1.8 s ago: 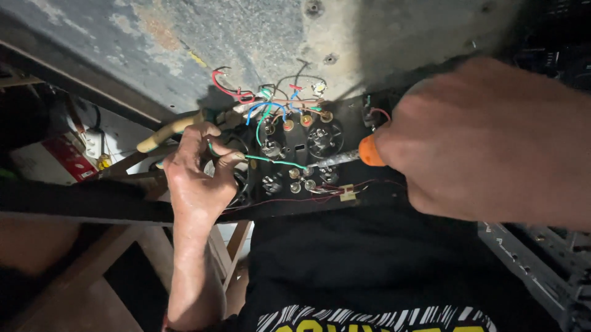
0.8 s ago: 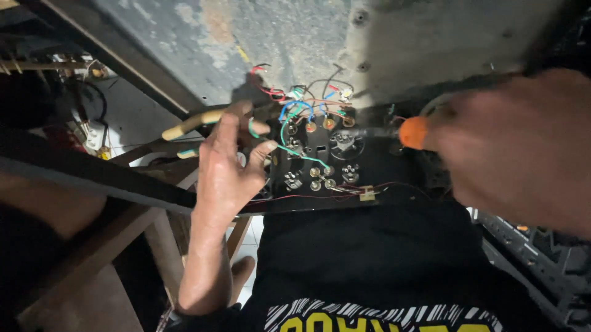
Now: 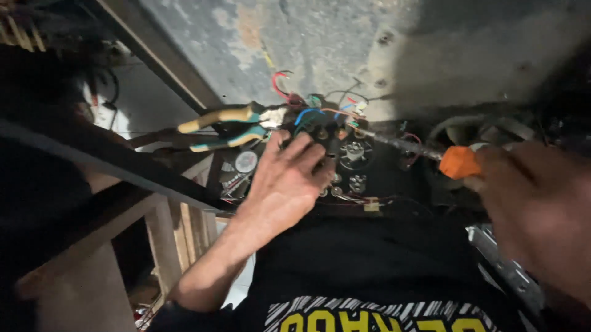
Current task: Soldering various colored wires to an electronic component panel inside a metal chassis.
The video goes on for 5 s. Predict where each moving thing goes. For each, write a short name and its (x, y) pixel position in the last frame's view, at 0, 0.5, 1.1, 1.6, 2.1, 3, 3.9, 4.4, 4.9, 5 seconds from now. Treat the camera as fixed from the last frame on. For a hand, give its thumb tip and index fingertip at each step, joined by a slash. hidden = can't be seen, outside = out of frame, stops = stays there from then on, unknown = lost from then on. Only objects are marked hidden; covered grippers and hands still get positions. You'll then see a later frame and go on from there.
orange-handled soldering iron: (458, 162) (403, 218) (383, 228) (375, 233) (375, 235) (420, 196) (440, 264) (427, 264) (413, 265) (396, 257)
green wire: (299, 174) (331, 179) (331, 175) (329, 176) (331, 171) (322, 180) (379, 197) (375, 199) (372, 202) (344, 192)
left hand: (320, 172)/(327, 161) (315, 165)/(327, 166) (314, 161)/(318, 174) (315, 162)/(319, 174) (307, 169)/(320, 172) (308, 176)/(317, 170) (373, 199)/(379, 190) (534, 282)/(549, 272) (357, 200)/(360, 199) (331, 192)/(333, 197)
right hand: (467, 175)/(480, 175) (434, 220)/(412, 214) (403, 225)/(391, 226) (377, 231)/(384, 236) (375, 241)/(402, 252) (425, 131)/(438, 120) (422, 263)/(436, 256) unknown

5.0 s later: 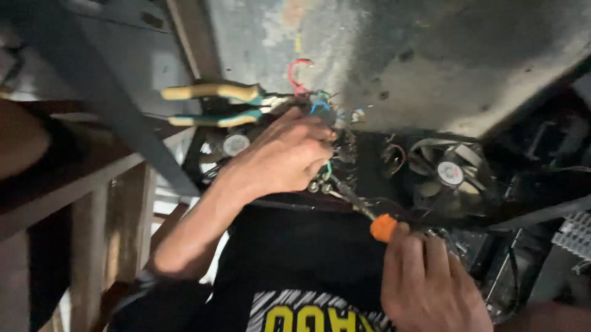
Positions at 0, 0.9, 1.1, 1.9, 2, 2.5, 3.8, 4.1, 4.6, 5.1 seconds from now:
left hand: (315, 167)/(316, 173) (308, 150)/(309, 160) (307, 150)/(306, 162) (302, 150)/(300, 166) (301, 151)/(299, 169) (306, 154)/(303, 167) (304, 152)/(314, 154) (304, 153)/(320, 151) (296, 167)/(319, 162) (320, 153)/(326, 154)
right hand: (400, 231)/(409, 233) (418, 263)/(400, 219) (416, 261)/(401, 220) (419, 252)/(402, 220) (418, 248)/(402, 219) (412, 254)/(398, 224) (410, 241)/(400, 221) (401, 258)/(396, 224) (416, 238)/(403, 220) (416, 243)/(403, 220)

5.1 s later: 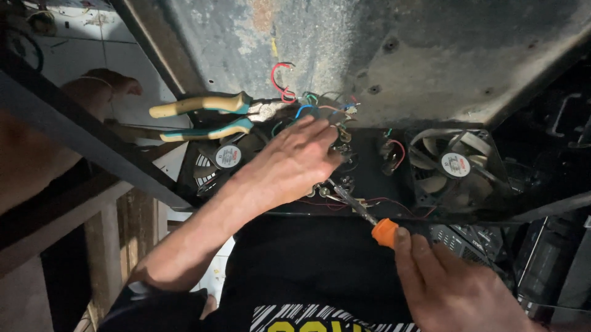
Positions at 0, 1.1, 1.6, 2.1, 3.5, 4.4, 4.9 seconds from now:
orange-handled soldering iron: (386, 232) (465, 172) (460, 158) (448, 156) (485, 160) (468, 161) (444, 182)
bunch of multicolored wires with white connectors: (326, 105) (326, 105) (326, 105) (326, 105) (328, 110) (342, 95) hidden
left hand: (316, 165)/(323, 166) (271, 154)/(292, 141) (321, 191)/(340, 187) (306, 229)/(333, 199) (310, 94)/(305, 85) (325, 131)/(352, 117) (378, 95)/(368, 105)
right hand: (419, 254)/(403, 231) (481, 201)/(487, 173) (478, 178)/(483, 155) (466, 176)/(468, 155) (495, 185)/(510, 166) (483, 183)/(491, 161) (461, 203)/(459, 175)

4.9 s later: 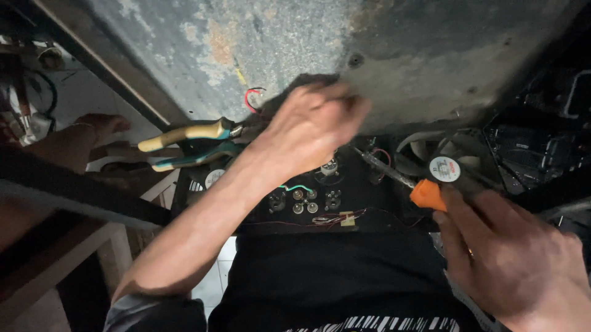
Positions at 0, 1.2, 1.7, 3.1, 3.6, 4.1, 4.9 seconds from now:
orange-handled soldering iron: (427, 194) (397, 186) (382, 179) (375, 158) (371, 166) (377, 164) (370, 180)
bunch of multicolored wires with white connectors: hidden (319, 102) (301, 121) stops
left hand: (347, 113)/(338, 124) (315, 122)/(337, 106) (241, 133)/(242, 106) (176, 129)/(152, 110) (178, 126)/(154, 111) (179, 126)/(152, 104) (210, 139)/(207, 125)
right hand: (445, 215)/(442, 185) (423, 202)/(412, 180) (407, 194)/(404, 185) (426, 176)/(413, 183) (385, 169)/(409, 192) (433, 183)/(411, 181) (395, 190)/(392, 196)

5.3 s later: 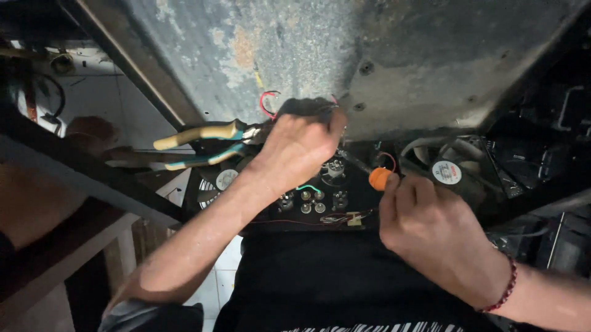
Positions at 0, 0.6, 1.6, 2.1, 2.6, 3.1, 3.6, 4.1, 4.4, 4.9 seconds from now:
orange-handled soldering iron: (380, 179) (382, 178) (379, 178) (392, 180) (388, 168) (385, 166) (381, 165) (386, 170) (386, 171) (401, 166)
left hand: (306, 140)/(340, 105) (321, 132)/(340, 111) (322, 128)/(349, 106) (302, 146)/(334, 117) (300, 159)/(323, 133) (298, 155)/(326, 123) (301, 144)/(329, 114) (300, 154)/(326, 126) (299, 157)/(330, 112) (293, 148)/(326, 122)
right hand: (400, 184)/(397, 181) (401, 182)/(397, 180) (390, 181)/(402, 200) (413, 185)/(415, 189) (422, 177)/(410, 171) (421, 173)/(421, 191) (409, 173)/(411, 189) (409, 179)/(413, 199) (401, 174)/(416, 199) (433, 173)/(428, 180)

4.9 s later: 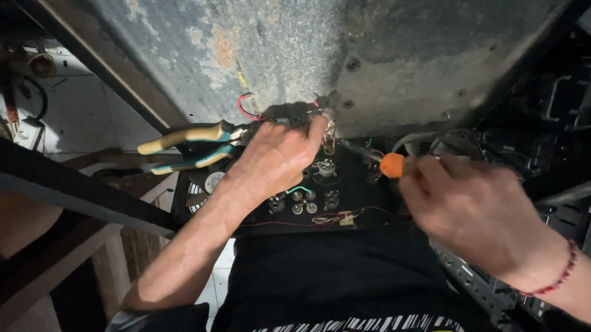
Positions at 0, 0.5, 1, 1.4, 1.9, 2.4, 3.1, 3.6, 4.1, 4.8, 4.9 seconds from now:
orange-handled soldering iron: (392, 165) (424, 179) (425, 178) (418, 179) (404, 181) (388, 176) (386, 166) (384, 169) (382, 175) (383, 177) (387, 176)
left hand: (282, 148)/(315, 120) (268, 146)/(290, 121) (310, 132)/(324, 109) (316, 137)/(328, 127) (346, 105)/(342, 118) (318, 112)/(337, 98) (339, 98)/(346, 97) (334, 99)/(342, 101) (334, 97)/(340, 101) (337, 95)/(330, 107) (333, 95)/(329, 107)
right hand: (424, 171)/(420, 179) (464, 187)/(451, 182) (458, 184)/(457, 186) (450, 186)/(444, 178) (437, 187)/(433, 176) (415, 172)/(410, 171) (407, 165)/(408, 162) (404, 166)/(409, 166) (387, 175)/(407, 194) (411, 183)/(406, 169) (415, 181)/(409, 166)

